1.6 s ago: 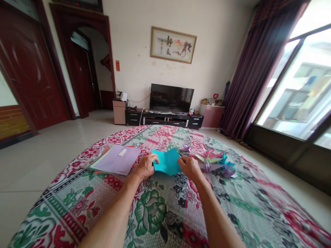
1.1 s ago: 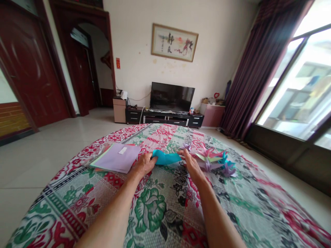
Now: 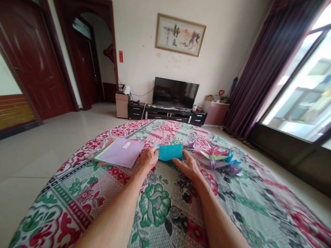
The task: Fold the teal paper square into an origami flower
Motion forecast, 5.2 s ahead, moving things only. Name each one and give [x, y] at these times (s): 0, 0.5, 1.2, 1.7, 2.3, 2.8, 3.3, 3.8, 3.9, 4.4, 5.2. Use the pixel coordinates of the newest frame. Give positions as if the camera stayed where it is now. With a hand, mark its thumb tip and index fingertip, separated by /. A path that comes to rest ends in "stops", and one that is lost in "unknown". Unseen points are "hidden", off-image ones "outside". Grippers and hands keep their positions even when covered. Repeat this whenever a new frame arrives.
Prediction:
left hand: [157, 151]/[160, 148] [158, 151]/[160, 149] [159, 153]/[161, 157] [163, 160]/[161, 155] [158, 158]/[160, 154] [152, 157]/[159, 155] [157, 155]/[161, 149] [164, 160]/[164, 149] [160, 159]/[163, 148] [153, 156]/[159, 148] [154, 156]/[159, 146]
right hand: [175, 157]/[177, 153] [178, 156]/[180, 152] [178, 160]/[176, 155] [171, 161]/[174, 160] [176, 163]/[178, 162] [181, 165]/[179, 163] [186, 165]/[184, 159] [176, 163]/[181, 154] [178, 164]/[182, 154] [187, 165]/[187, 156] [179, 159]/[182, 150]

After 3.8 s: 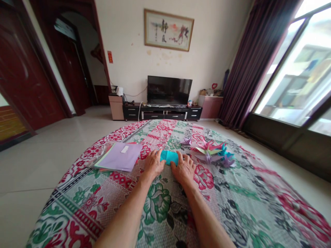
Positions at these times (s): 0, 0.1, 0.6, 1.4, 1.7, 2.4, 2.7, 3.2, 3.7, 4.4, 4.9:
teal origami paper: [169, 157] [168, 157] [168, 157] [167, 156] [173, 147] [172, 143] [173, 144] stops
left hand: [163, 160]/[162, 149] [159, 159]/[161, 148] [152, 157]/[157, 149] [153, 157]/[157, 147] [155, 151]/[154, 142] [164, 148]/[163, 149] [165, 149]/[164, 149] [166, 150]/[166, 150] [165, 152]/[167, 153] [165, 150]/[168, 140] [168, 150]/[169, 148]
right hand: [174, 161]/[178, 152] [176, 162]/[179, 152] [185, 162]/[184, 153] [176, 158]/[179, 148] [181, 154]/[179, 152] [185, 149]/[190, 146] [178, 150]/[177, 152] [180, 150]/[182, 153] [179, 151]/[181, 153] [178, 151]/[178, 152] [179, 150]/[178, 153]

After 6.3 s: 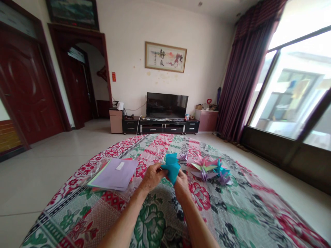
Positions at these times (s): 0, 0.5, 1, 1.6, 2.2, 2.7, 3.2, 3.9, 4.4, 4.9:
right hand: [169, 171]/[167, 172] [168, 169]/[167, 168] [168, 170]/[168, 169] [169, 170]/[168, 168] [169, 169]/[168, 171] [168, 173]/[168, 174] [166, 173]/[166, 174] [170, 170]/[171, 169] stops

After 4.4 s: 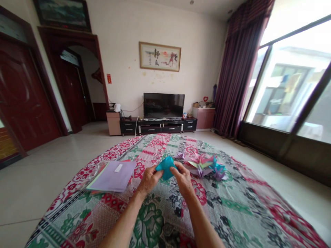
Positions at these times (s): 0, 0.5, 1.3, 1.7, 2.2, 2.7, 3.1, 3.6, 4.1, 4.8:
teal origami paper: [167, 167] [167, 171] [167, 174] [167, 174] [166, 176] [165, 180] [159, 173] [157, 174] [159, 176] [163, 182]
left hand: [163, 171]/[162, 176] [164, 168]/[169, 170] [166, 169]/[169, 169] [166, 169]/[169, 169] [165, 169]/[167, 171] [166, 172]/[165, 173] [156, 166]/[155, 168] [156, 166]/[154, 168] [157, 168]/[155, 171] [160, 175]/[159, 176]
right hand: [171, 168]/[171, 166] [170, 170]/[170, 168] [170, 170]/[170, 170] [170, 170]/[169, 169] [168, 171]/[169, 168] [166, 172]/[167, 167] [168, 167]/[165, 174] [160, 178]/[161, 182] [160, 181]/[162, 186] [169, 180]/[168, 179]

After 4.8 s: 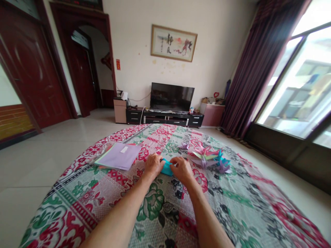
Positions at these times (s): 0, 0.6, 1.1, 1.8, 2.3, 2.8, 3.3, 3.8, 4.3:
left hand: [164, 161]/[163, 162] [163, 160]/[162, 157] [164, 160]/[163, 164] [166, 170]/[166, 162] [170, 173]/[165, 161] [170, 173]/[163, 158] [167, 172]/[162, 154] [167, 169]/[168, 169] [168, 172]/[170, 165]
right hand: [173, 166]/[171, 165] [170, 170]/[168, 169] [169, 172]/[169, 169] [169, 172]/[170, 167] [172, 168]/[173, 166] [174, 165]/[174, 165] [175, 166]/[175, 165] [175, 165]/[173, 164] [170, 164]/[171, 160]

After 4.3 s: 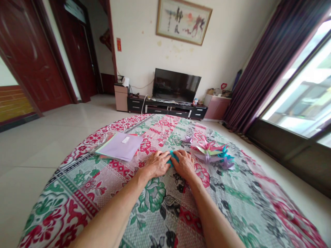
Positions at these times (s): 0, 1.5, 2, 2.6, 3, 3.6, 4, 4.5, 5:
teal origami paper: [172, 158] [170, 156] [170, 153] [175, 146] [176, 149] [172, 152] [170, 149] stops
left hand: [169, 165]/[172, 158] [168, 165]/[168, 146] [166, 153]/[166, 144] [164, 142]/[170, 150] [167, 149]/[174, 152] [168, 152]/[174, 152] [168, 150]/[169, 148] [168, 148]/[169, 147] [167, 147]/[169, 147]
right hand: [172, 158]/[173, 153] [177, 158]/[175, 150] [177, 152]/[180, 145] [179, 152]/[180, 149] [180, 154]/[180, 151] [178, 157]/[177, 154] [183, 149]/[182, 148] [179, 150]/[180, 151] [180, 152]/[178, 148]

